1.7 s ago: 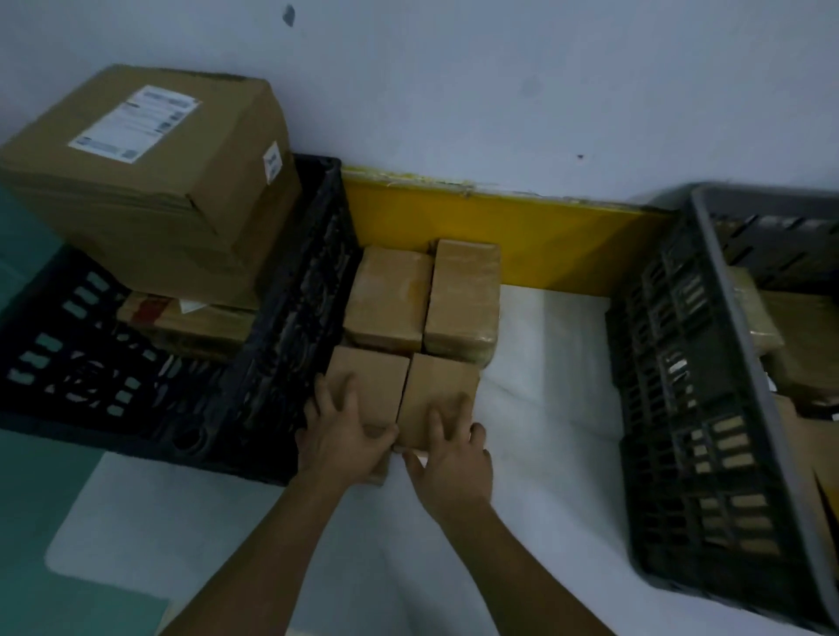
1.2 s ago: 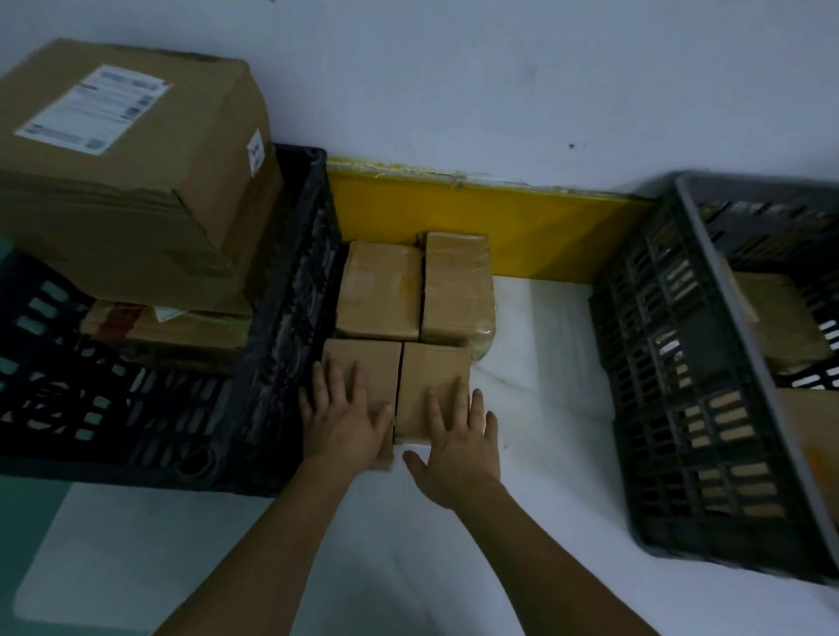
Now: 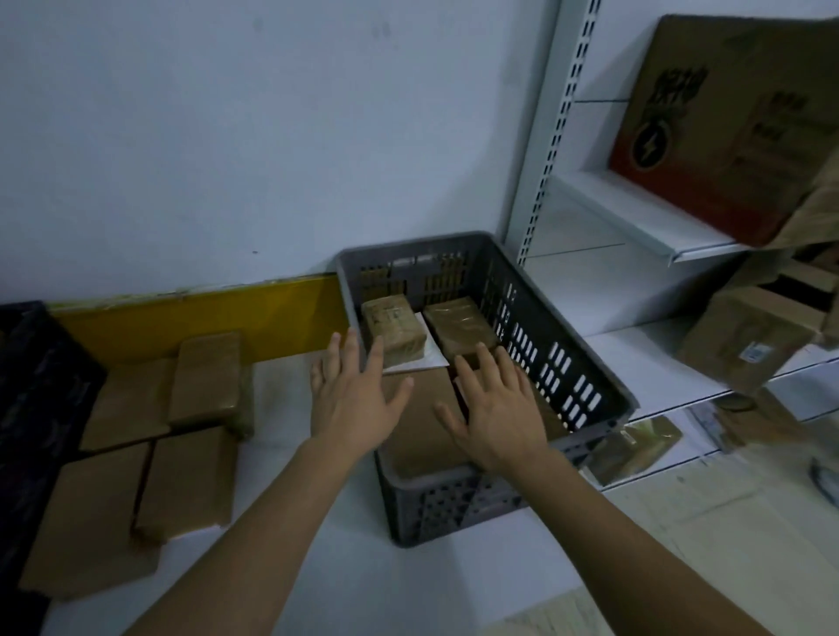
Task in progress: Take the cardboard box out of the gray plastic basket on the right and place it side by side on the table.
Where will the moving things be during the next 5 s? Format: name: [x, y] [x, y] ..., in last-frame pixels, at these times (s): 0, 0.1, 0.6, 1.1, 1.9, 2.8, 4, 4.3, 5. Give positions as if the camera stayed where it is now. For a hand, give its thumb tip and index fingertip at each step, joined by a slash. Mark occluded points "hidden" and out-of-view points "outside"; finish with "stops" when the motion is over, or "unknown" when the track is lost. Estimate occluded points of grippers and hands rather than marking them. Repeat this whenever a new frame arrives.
flat cardboard mailer box: [422, 422] [422, 422] [422, 422] [430, 430] [396, 297] [340, 340] [152, 406] [178, 412] [191, 409]
flat cardboard mailer box: hidden hidden hidden hidden [441, 442] [436, 389] [279, 383] [294, 384] [297, 385]
left hand: [410, 376]/[376, 335] [425, 385]/[388, 342] [408, 381]/[377, 333] [407, 381]/[383, 333] [352, 296]/[345, 296] [293, 337]/[265, 340] [111, 415]/[102, 404] [138, 423]/[127, 419] [158, 420]/[146, 416]
right hand: [436, 401]/[461, 356] [443, 407]/[464, 358] [430, 421]/[433, 362] [433, 430]/[423, 377] [446, 326]/[439, 314] [446, 362]/[432, 342] [304, 345]/[308, 317] [314, 368]/[317, 351] [294, 441]/[301, 397]

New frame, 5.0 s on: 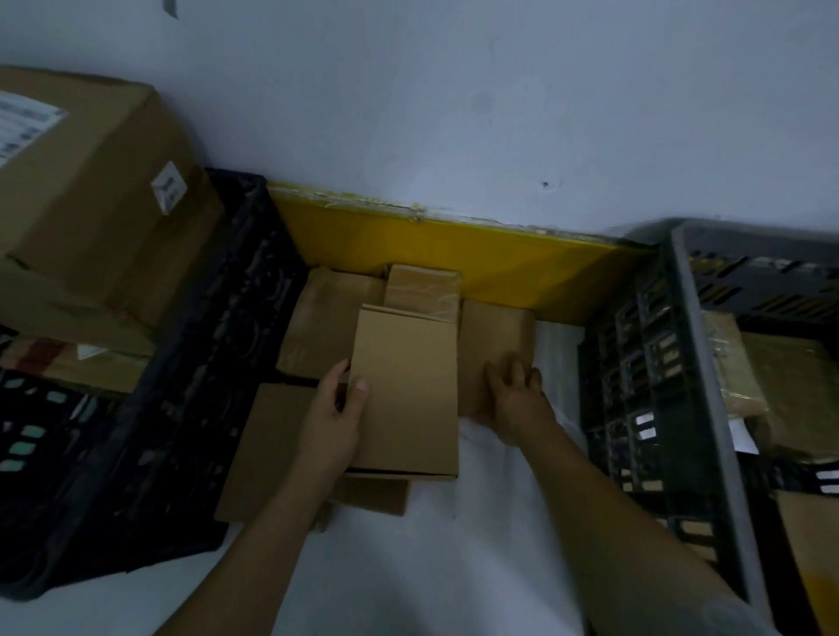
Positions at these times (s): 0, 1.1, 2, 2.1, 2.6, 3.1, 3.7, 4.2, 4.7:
flat cardboard mailer box: [404, 393] [472, 521] [468, 492] [468, 491] [474, 522] stops
flat cardboard mailer box: [494, 357] [500, 374] stops
flat cardboard mailer box with slots: [753, 618] [753, 618] [753, 618] [753, 618] [753, 618] [753, 618] [753, 618] outside outside
left hand: [360, 381]/[345, 361] [407, 511]/[398, 458] [407, 517]/[394, 467] [405, 518]/[393, 466] [426, 491]/[409, 427] [603, 484]/[571, 398] [759, 517]/[706, 422] [740, 515]/[708, 425] [819, 500]/[713, 434]
right hand: [471, 422]/[490, 367] [461, 544]/[513, 480] [475, 503]/[508, 462] [470, 504]/[507, 463] [498, 504]/[533, 453] [751, 504]/[792, 438] [697, 550]/[680, 450] [688, 529]/[671, 458] outside

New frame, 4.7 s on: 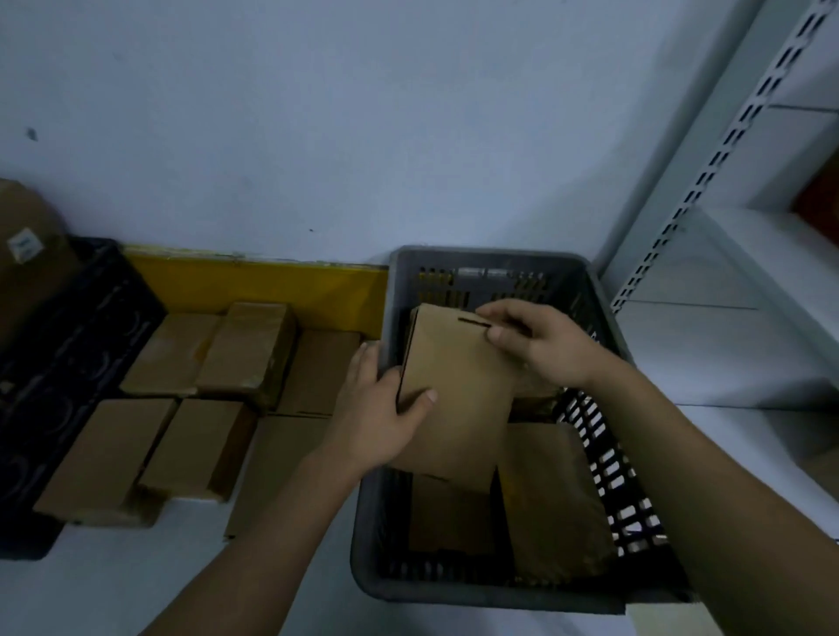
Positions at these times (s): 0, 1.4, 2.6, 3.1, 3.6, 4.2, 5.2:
flat cardboard mailer box with slots: [452, 397] [322, 362] [298, 381] [196, 400] [174, 391] [203, 388] [263, 438]
flat cardboard mailer box with slots: [451, 515] [440, 519] [425, 424] [368, 421] [296, 332] [329, 367] [308, 359]
left hand: [433, 389]/[409, 373] [276, 351]/[285, 365] [249, 362]/[240, 342] [172, 377]/[175, 367] [132, 378]/[128, 371] [162, 383]/[154, 379] [200, 430]/[203, 400]
right hand: [489, 335]/[477, 319] [444, 471]/[445, 437] [489, 339]/[499, 335] [440, 380]/[456, 329] [342, 307]/[356, 282] [328, 374]/[353, 347] [300, 441]/[323, 403]

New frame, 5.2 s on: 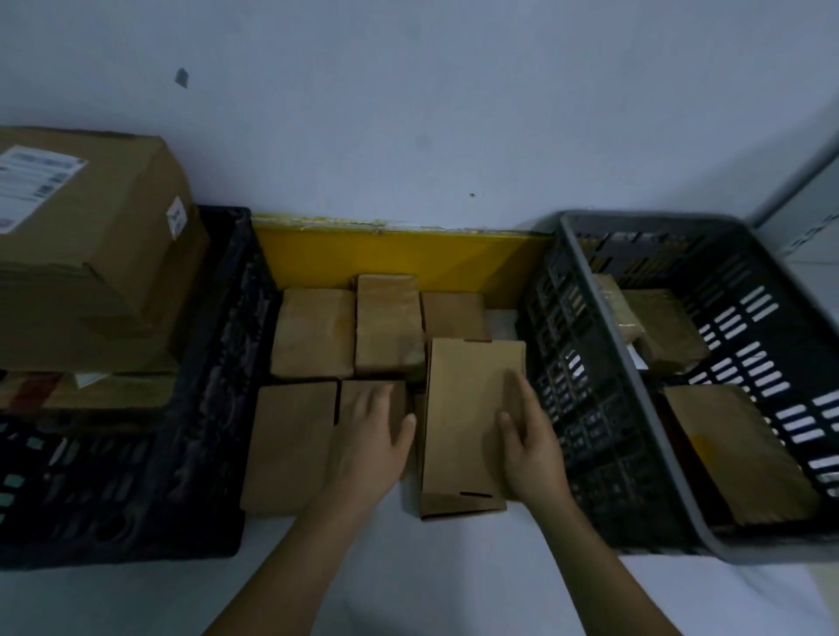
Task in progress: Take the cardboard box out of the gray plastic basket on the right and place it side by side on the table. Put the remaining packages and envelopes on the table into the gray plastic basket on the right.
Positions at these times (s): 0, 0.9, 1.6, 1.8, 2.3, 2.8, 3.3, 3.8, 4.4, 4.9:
flat cardboard mailer box with slots: [473, 417] [468, 465] stops
small taped box with handwriting: [617, 308] [617, 308] [617, 308] [617, 308] [592, 305] [664, 279] [651, 234] [598, 266] [570, 280] [438, 333]
white envelope: [636, 357] [636, 357] [636, 357] [636, 357] [636, 357] [636, 357] [636, 357] [584, 334] [670, 225] [511, 266]
left hand: [411, 413]/[390, 382] [416, 444]/[401, 401] [578, 354]/[547, 309] [617, 342]/[582, 301] [614, 343]/[582, 302] [663, 307]/[620, 271] [651, 237]/[579, 219] [581, 260]/[543, 249] [552, 284]/[518, 271] [413, 334]/[379, 320]
right hand: [502, 417]/[518, 378] [464, 453]/[497, 414] [661, 349]/[680, 315] [639, 345]/[661, 309] [562, 344]/[593, 313] [642, 325]/[674, 280] [687, 295]/[658, 286] [593, 380]/[577, 348] [662, 293]/[668, 247] [514, 308]/[504, 269]

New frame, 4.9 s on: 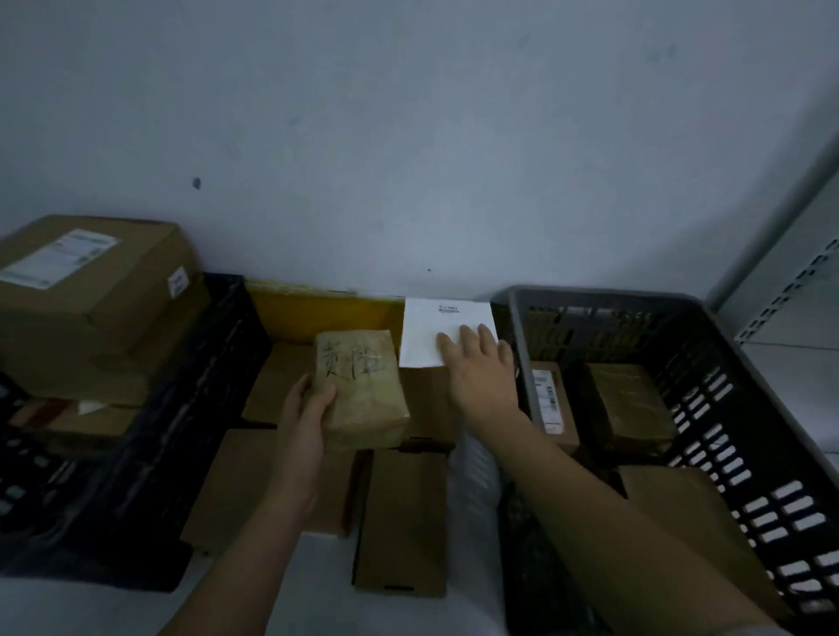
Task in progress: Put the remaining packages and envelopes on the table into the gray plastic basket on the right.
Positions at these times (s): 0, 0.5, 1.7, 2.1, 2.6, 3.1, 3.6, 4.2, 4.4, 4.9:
small taped box with handwriting: [361, 387] [347, 397] [394, 455] [401, 478] [407, 483] stops
white envelope: [447, 332] [432, 383] [426, 390] stops
larger box with yellow tape patch: [695, 531] [695, 531] [695, 531] [695, 531] [695, 531] [695, 531] [673, 552] [702, 456] [701, 434] [632, 333]
left hand: [331, 385]/[314, 373] [320, 398]/[307, 388] [356, 467]/[342, 432] [362, 475]/[347, 433] [428, 444]/[415, 393] [581, 439]/[555, 378] [604, 457]/[570, 407] [696, 447]/[622, 402] [694, 429]/[630, 381] [599, 331]/[567, 316]
right hand: [451, 371]/[445, 335] [432, 425]/[428, 391] [405, 460]/[439, 424] [416, 484]/[444, 445] [445, 465]/[472, 425] [622, 477]/[664, 435] [604, 508]/[621, 462] [647, 386]/[655, 353] [653, 363]/[669, 327] [619, 406]/[640, 384]

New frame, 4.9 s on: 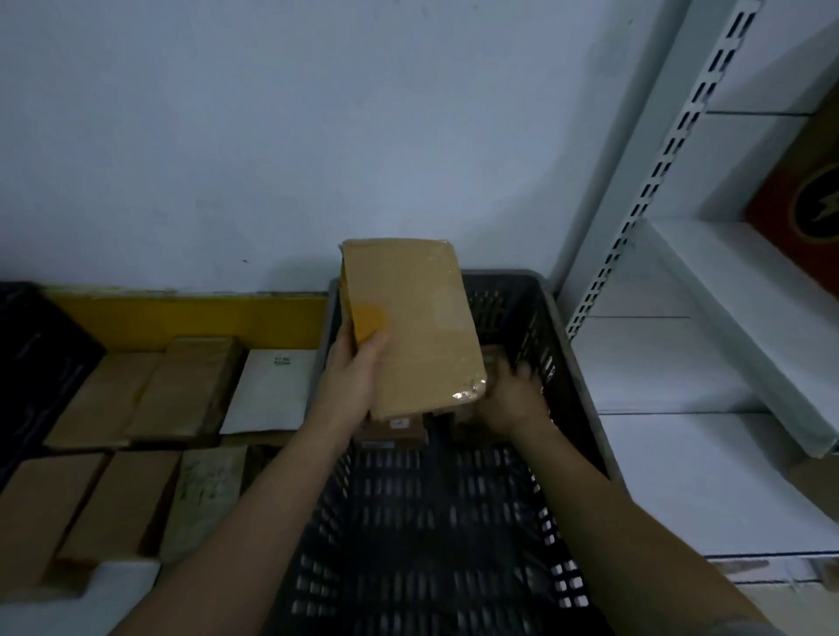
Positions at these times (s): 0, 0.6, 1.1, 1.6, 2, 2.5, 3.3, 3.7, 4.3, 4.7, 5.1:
larger box with yellow tape patch: [410, 328] [403, 324] [216, 334] outside outside [17, 501] outside outside stops
glossy tape-wrapped brown box: [488, 391] [487, 373] [414, 304] [144, 382] [128, 346] [114, 341] [93, 356] stops
left hand: [383, 327]/[367, 308] [368, 328]/[353, 310] [172, 341]/[184, 325] outside outside outside [23, 494]/[17, 452] [42, 461]/[48, 412] [147, 509]/[157, 457] [142, 531]/[145, 483] [175, 523]/[191, 482]
right hand: [465, 394]/[497, 366] [443, 406]/[488, 381] [369, 367]/[437, 310] [69, 463]/[166, 372] [60, 399]/[148, 337] [39, 384]/[116, 345] [21, 393]/[99, 365] [85, 361]/[155, 328] [179, 540]/[264, 474] [187, 547]/[274, 473] [190, 532]/[271, 478]

